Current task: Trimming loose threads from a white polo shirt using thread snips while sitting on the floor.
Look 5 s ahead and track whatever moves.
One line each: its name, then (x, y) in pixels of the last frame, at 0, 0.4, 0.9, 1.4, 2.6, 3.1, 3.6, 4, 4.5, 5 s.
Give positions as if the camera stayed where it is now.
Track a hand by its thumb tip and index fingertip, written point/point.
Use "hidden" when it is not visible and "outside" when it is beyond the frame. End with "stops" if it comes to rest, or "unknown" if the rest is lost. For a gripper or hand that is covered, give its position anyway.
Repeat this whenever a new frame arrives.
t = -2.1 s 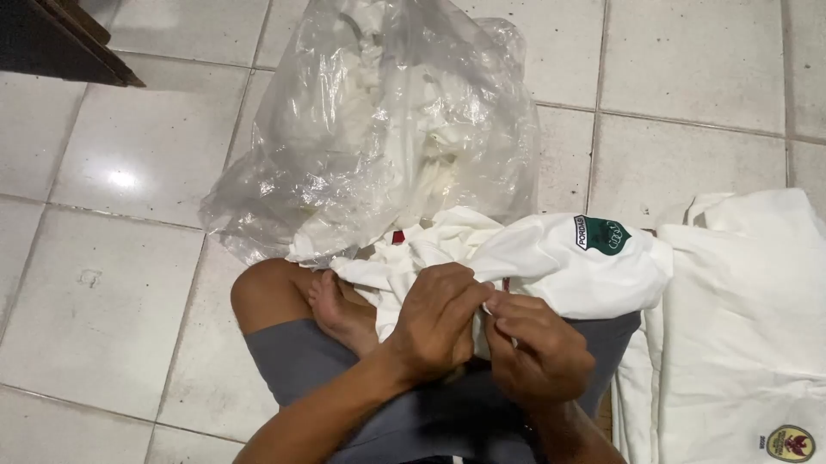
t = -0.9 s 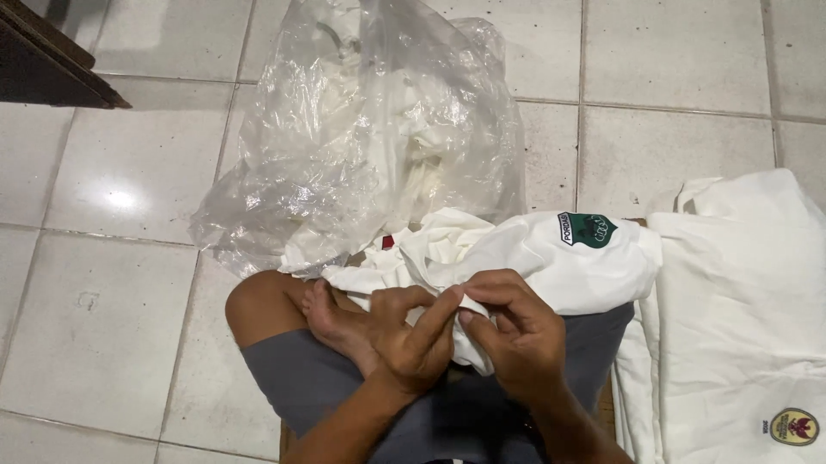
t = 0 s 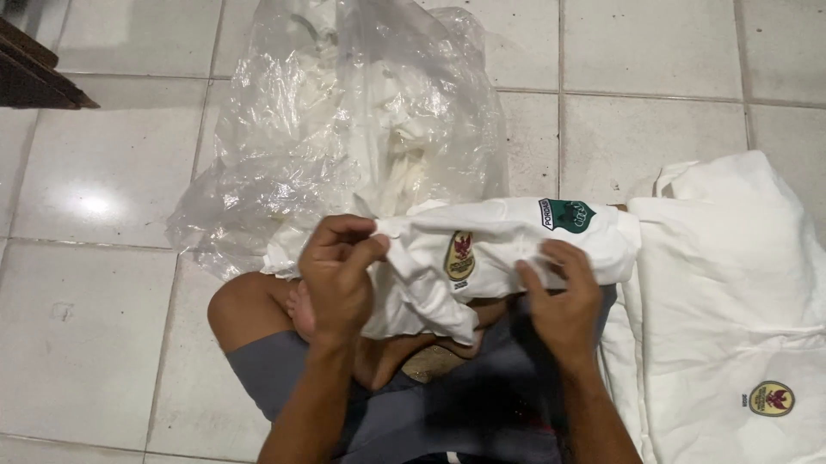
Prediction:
white polo shirt with badges: (471, 258) (413, 277) (300, 193) (352, 209) (429, 147) (534, 78) (401, 139) (374, 157) (370, 146) (376, 152)
left hand: (385, 237)/(371, 228) (293, 289)/(267, 284) (88, 71)/(41, 65) (334, 281)/(328, 292) (19, 106)/(29, 179) (447, 172)/(392, 112) (284, 163)/(256, 151) (287, 242)/(259, 225) (263, 215)/(269, 213) outside
right hand: (522, 261)/(543, 248) (512, 282)/(508, 281) (513, 78)/(539, 47) (425, 206)/(430, 210) unknown

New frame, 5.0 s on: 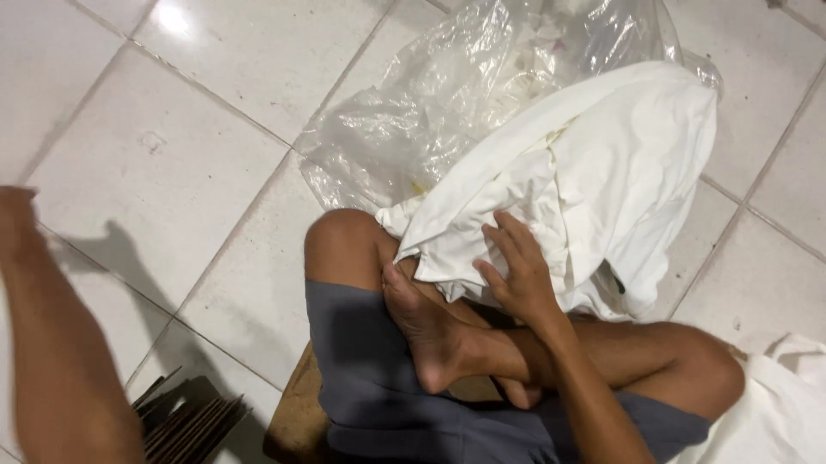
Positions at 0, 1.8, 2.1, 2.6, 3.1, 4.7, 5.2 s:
white polo shirt with badges: (574, 187) (576, 325) (568, 325) (571, 277) (534, 303) hidden hidden
left hand: (40, 178)/(53, 166) (457, 445)/(445, 433) (482, 314)/(459, 284) (372, 196)/(366, 194) (369, 177)/(358, 179) unknown
right hand: (476, 257)/(483, 224) (670, 200)/(684, 183) (681, 217)/(683, 213) outside (665, 313)/(654, 316) unknown

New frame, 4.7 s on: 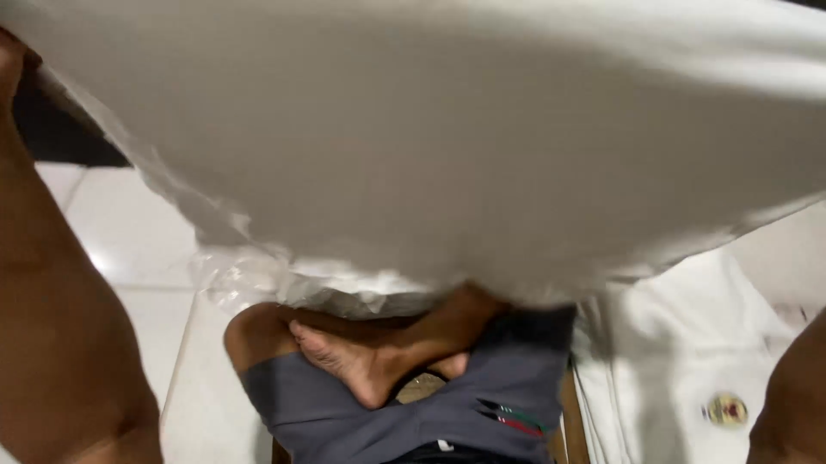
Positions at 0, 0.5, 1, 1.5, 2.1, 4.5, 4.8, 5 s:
white polo shirt with badges: hidden hidden outside (777, 369) (583, 330) stops
white polo shirt with badges: hidden hidden hidden hidden hidden hidden (305, 201) (331, 225)

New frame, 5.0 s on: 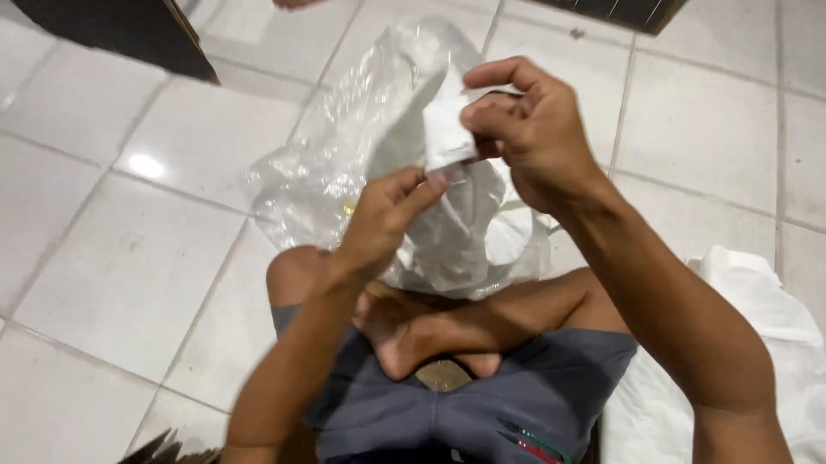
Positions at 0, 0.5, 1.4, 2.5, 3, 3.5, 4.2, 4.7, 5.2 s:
white polo shirt with badges: (452, 180) (447, 192) (441, 258) (448, 234) (401, 203) (418, 224) (547, 198) (548, 184) (430, 122)
left hand: (439, 175)/(443, 191) (410, 232)/(419, 245) (414, 428)/(421, 408) (353, 240)/(356, 220) (323, 175)/(332, 161) (388, 295)/(393, 262) (369, 226)/(336, 231) (328, 154)/(308, 191) (294, 163)/(312, 158)
right hand: (461, 118)/(467, 86) (425, 223)/(423, 213) (500, 270)/(482, 286) (681, 131)/(672, 113) (492, 124)/(515, 67) (375, 284)/(393, 245) (672, 79)/(637, 37) (805, 5)/(750, 19) (625, 124)/(618, 93)

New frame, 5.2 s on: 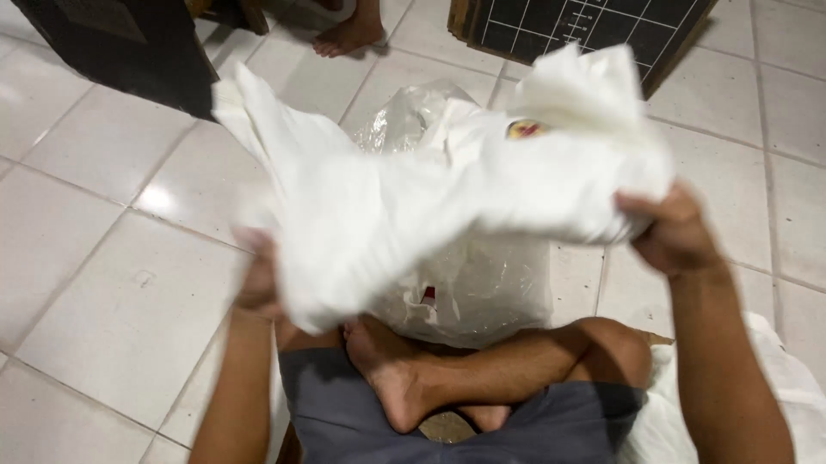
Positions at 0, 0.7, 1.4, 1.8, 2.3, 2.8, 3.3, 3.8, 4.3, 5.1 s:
white polo shirt with badges: (445, 180) (445, 183) (439, 346) (442, 338) (441, 328) (445, 320) (448, 321) (445, 326) (454, 321) (458, 318)
red and green thread snips: outside outside outside outside (532, 358) (498, 341) (517, 333) (573, 313) (516, 328) (503, 321)
left hand: (315, 211)/(332, 206) (219, 181)/(233, 169) (299, 419)/(291, 409) (450, 332)/(434, 324) (447, 329)/(450, 332) (449, 330)/(444, 320) (451, 330)/(446, 325) (450, 346)/(463, 325) (457, 335)/(442, 299) (454, 327)/(441, 295)
right hand: (627, 192)/(618, 162) (671, 159)/(660, 152) (625, 443)/(629, 434) outside (505, 372)/(513, 361) (465, 329)/(477, 325) (479, 341)/(495, 332) (539, 309)/(549, 301) (482, 317)/(495, 312) (476, 303)/(482, 305)

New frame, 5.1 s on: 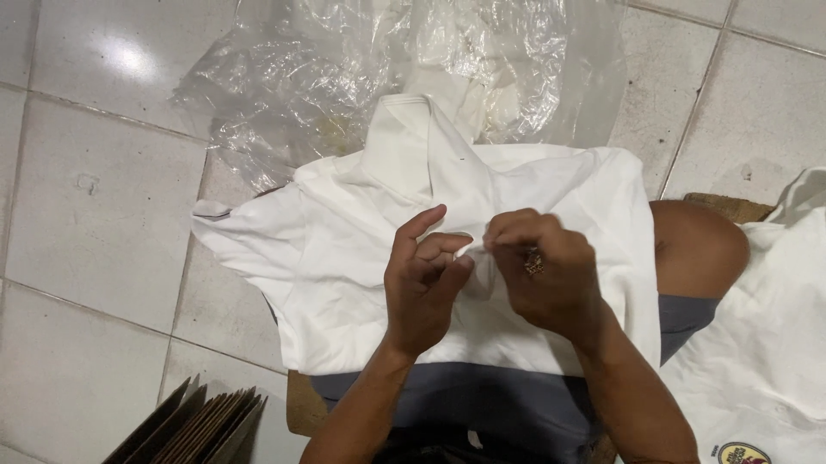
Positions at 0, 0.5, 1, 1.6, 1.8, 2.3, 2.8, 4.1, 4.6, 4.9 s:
red and green thread snips: (534, 262) (553, 256) (532, 239) (548, 256) (546, 241) (531, 275) (516, 279) (517, 282) (512, 281) (509, 281)
left hand: (462, 260)/(441, 216) (463, 255)/(446, 215) (460, 256)/(446, 218) (467, 256)/(461, 233) (466, 261)/(468, 258) (461, 265)/(468, 264) (464, 279)/(464, 277) (462, 276)/(467, 291) (453, 276)/(473, 274) (451, 275)/(458, 285)
right hand: (492, 235)/(501, 241) (498, 245)/(515, 230) (501, 253)/(520, 241) (492, 261)/(522, 217) (478, 272)/(508, 213) (489, 255)/(512, 230) (485, 259)/(495, 235) (493, 264)/(495, 242) (493, 268)/(492, 242) (491, 270)/(488, 242)

